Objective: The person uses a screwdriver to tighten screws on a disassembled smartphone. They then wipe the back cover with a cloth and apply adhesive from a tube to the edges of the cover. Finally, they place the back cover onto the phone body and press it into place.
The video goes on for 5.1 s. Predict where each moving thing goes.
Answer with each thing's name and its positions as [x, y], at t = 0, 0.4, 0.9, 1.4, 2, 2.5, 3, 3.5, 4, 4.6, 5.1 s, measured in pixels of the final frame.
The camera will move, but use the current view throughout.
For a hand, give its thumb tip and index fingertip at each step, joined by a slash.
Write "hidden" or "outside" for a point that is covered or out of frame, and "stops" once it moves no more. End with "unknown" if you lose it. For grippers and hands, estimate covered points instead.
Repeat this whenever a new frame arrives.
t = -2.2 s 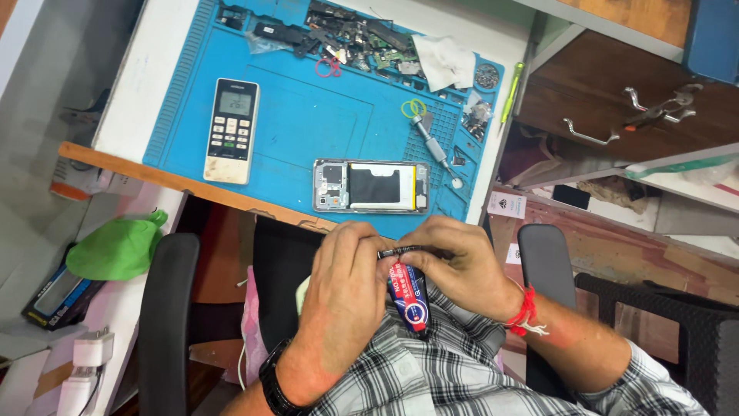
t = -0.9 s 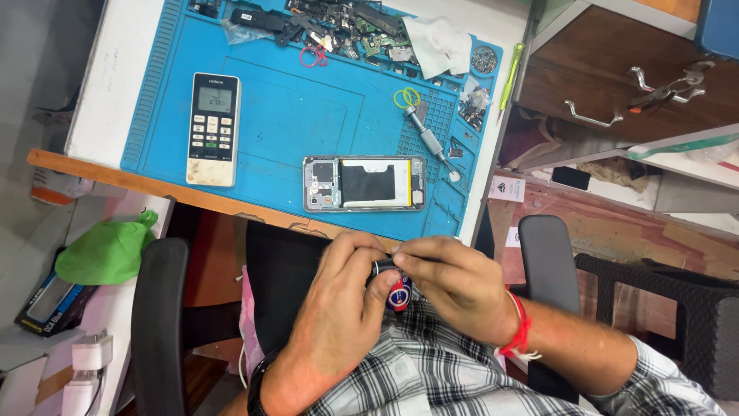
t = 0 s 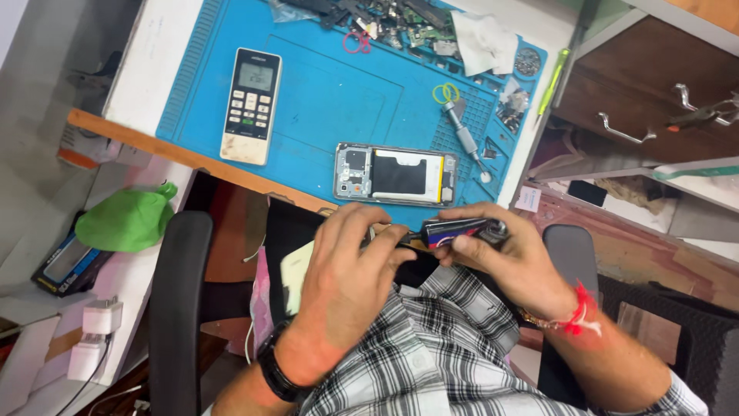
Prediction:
adhesive tube: [460, 231] [428, 209] [390, 181] [388, 156] [445, 145] [467, 134] [426, 214] [409, 139] [370, 141] [366, 148] [361, 156]
smartphone back cover: [296, 277] [260, 282] [238, 276] [217, 270] [183, 251] [153, 236] [268, 243] [257, 221] [247, 202] stops
opened smartphone body: [395, 176] [395, 176] [387, 170] [369, 149] [346, 154] stops
left hand: [410, 255]/[401, 228] [361, 224]/[343, 200] [299, 186]/[284, 174] [301, 192]/[288, 181] [239, 161]/[223, 144] [231, 147]/[216, 142] [373, 230]/[368, 205] [257, 180]/[245, 171] [194, 108]/[221, 133] [209, 108]/[233, 133] [207, 109]/[232, 136]
right hand: [451, 244]/[436, 210] [422, 221]/[405, 192] [407, 205]/[381, 193] [380, 190]/[375, 164] [438, 153]/[440, 125] [455, 141]/[467, 116] [422, 223]/[404, 205] [398, 150]/[391, 126] [365, 155]/[355, 126] [363, 159]/[353, 132] [360, 170]/[348, 141]

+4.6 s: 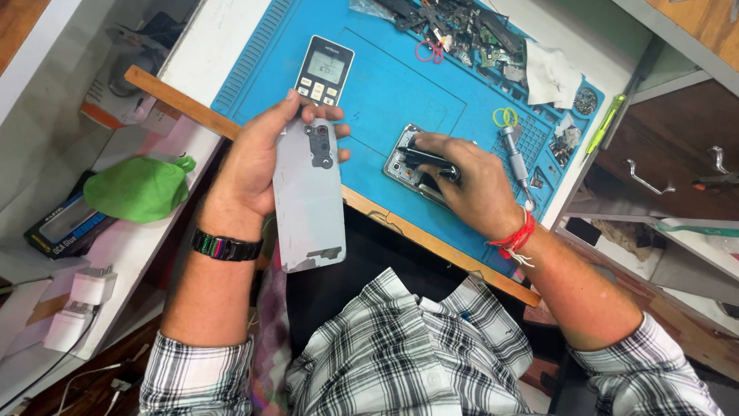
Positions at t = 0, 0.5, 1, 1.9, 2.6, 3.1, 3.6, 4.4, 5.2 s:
adhesive tube: [430, 162] [424, 169] [420, 178] [426, 183] [443, 191] [456, 199] [471, 206] [485, 212] [506, 220]
right hand: [423, 172]/[420, 143] [418, 182]/[414, 152] [414, 190]/[410, 161] [419, 196]/[412, 169] [437, 203]/[430, 178] [450, 210]/[443, 185] [463, 215]/[456, 190] [478, 223]/[471, 198] [497, 231]/[494, 208]

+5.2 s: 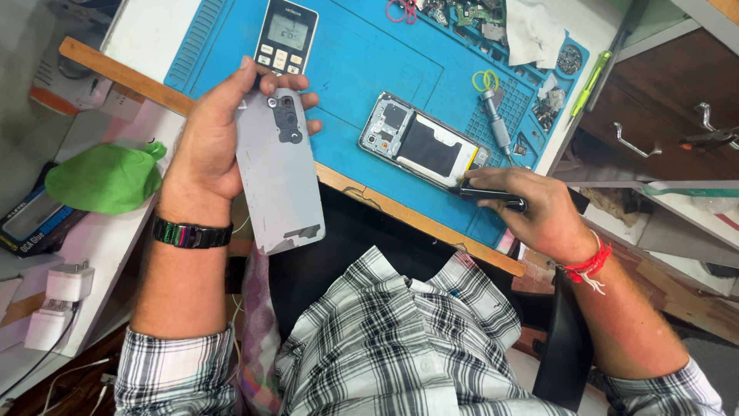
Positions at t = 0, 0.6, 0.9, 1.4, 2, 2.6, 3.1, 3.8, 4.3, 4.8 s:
adhesive tube: [490, 194] [504, 201] [513, 206] [521, 200] [531, 184] [518, 206] [530, 182] [537, 166] [537, 161] [535, 157]
right hand: [481, 206]/[477, 182] [496, 211]/[491, 188] [503, 216]/[500, 191] [510, 210]/[508, 187] [521, 191]/[521, 168] [508, 216]/[504, 190] [521, 190]/[522, 166] [527, 176]/[528, 152] [527, 167]/[528, 145] [524, 166]/[524, 140]

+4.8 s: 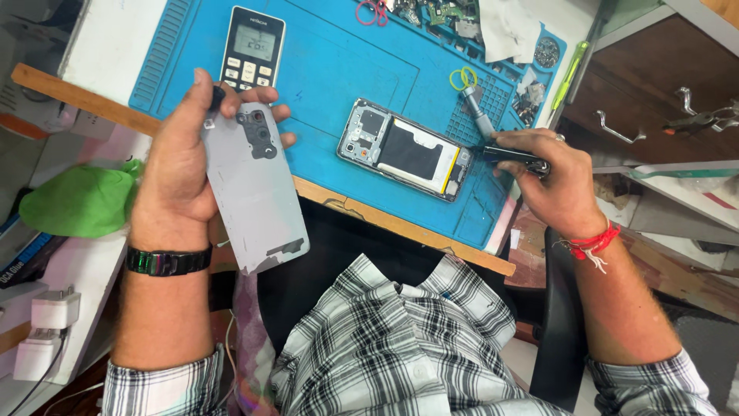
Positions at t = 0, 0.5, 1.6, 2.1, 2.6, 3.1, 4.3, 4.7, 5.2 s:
adhesive tube: [513, 155] [500, 148] [477, 138] [475, 137] [468, 135] [461, 133] [431, 121] [425, 118] [414, 112]
smartphone back cover: [255, 187] [257, 185] [249, 187] [246, 189] [245, 189] [243, 192] stops
left hand: [194, 73]/[227, 122] [204, 79]/[235, 109] [199, 83]/[233, 110] [198, 87]/[230, 113] [198, 87]/[229, 114] [197, 88]/[231, 113] [183, 82]/[201, 142] [184, 83]/[205, 142] [186, 83]/[207, 137]
right hand: [503, 165]/[501, 138] [491, 159]/[491, 133] [469, 149]/[465, 122] [468, 146]/[463, 121] [461, 146]/[457, 119] [452, 142]/[445, 114] [422, 132]/[418, 104] [417, 128]/[411, 99] [407, 125]/[400, 97]

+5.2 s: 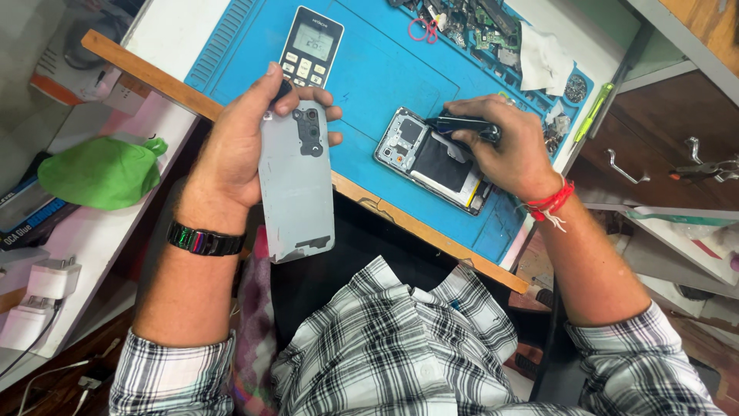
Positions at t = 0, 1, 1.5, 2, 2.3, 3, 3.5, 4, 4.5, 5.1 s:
adhesive tube: [464, 125] [442, 116] [434, 114] [432, 116] [428, 122] [424, 131] [574, 89] [567, 181] [497, 246] [487, 253]
smartphone back cover: [297, 181] [294, 180] [294, 180] [294, 180] [293, 180] [294, 180] [297, 187] [336, 237] [369, 265] [376, 244]
small black tube cap: [284, 88] [285, 89] [285, 88] [284, 88] [285, 88] [287, 88] [300, 98] [358, 169] [406, 209] [407, 219]
left hand: [266, 64]/[275, 119] [268, 67]/[280, 116] [268, 66]/[280, 115] [268, 66]/[280, 115] [268, 67]/[281, 115] [271, 67]/[282, 113] [291, 91]/[308, 106] [364, 179]/[375, 166] [414, 220]/[407, 200] [420, 232]/[410, 212]
right hand: [454, 136]/[454, 108] [435, 126]/[433, 98] [429, 126]/[427, 96] [425, 127]/[423, 99] [422, 132]/[420, 103] [420, 142]/[416, 115] [619, 81]/[582, 66] [578, 160]/[554, 160] [511, 217]/[472, 210] [496, 219]/[468, 209]

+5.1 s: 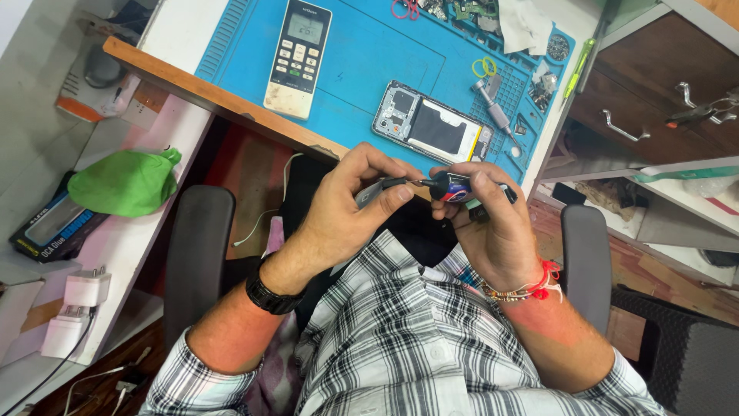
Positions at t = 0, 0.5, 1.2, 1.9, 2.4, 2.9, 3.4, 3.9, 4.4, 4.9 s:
adhesive tube: [464, 188] [463, 188] [460, 182] outside outside outside outside outside hidden hidden
smartphone back cover: [367, 208] [369, 203] [362, 194] [342, 209] [347, 206] [372, 213] [676, 103] [487, 123] [427, 135] [427, 135]
left hand: [408, 191]/[398, 175] [408, 191]/[400, 177] [408, 192]/[396, 178] [270, 111]/[340, 100] [241, 118]/[327, 90] [279, 130]/[338, 123] [268, 129]/[301, 101] [331, 111]/[318, 88] [378, 101]/[381, 93] [381, 119]/[384, 106]
right hand: [483, 175]/[456, 171] [484, 175]/[456, 171] [457, 190]/[449, 169] outside [413, 189]/[358, 209] [414, 189]/[347, 205] [723, 127]/[623, 100] [484, 163]/[488, 114] [425, 175]/[421, 136] [426, 178]/[420, 140]

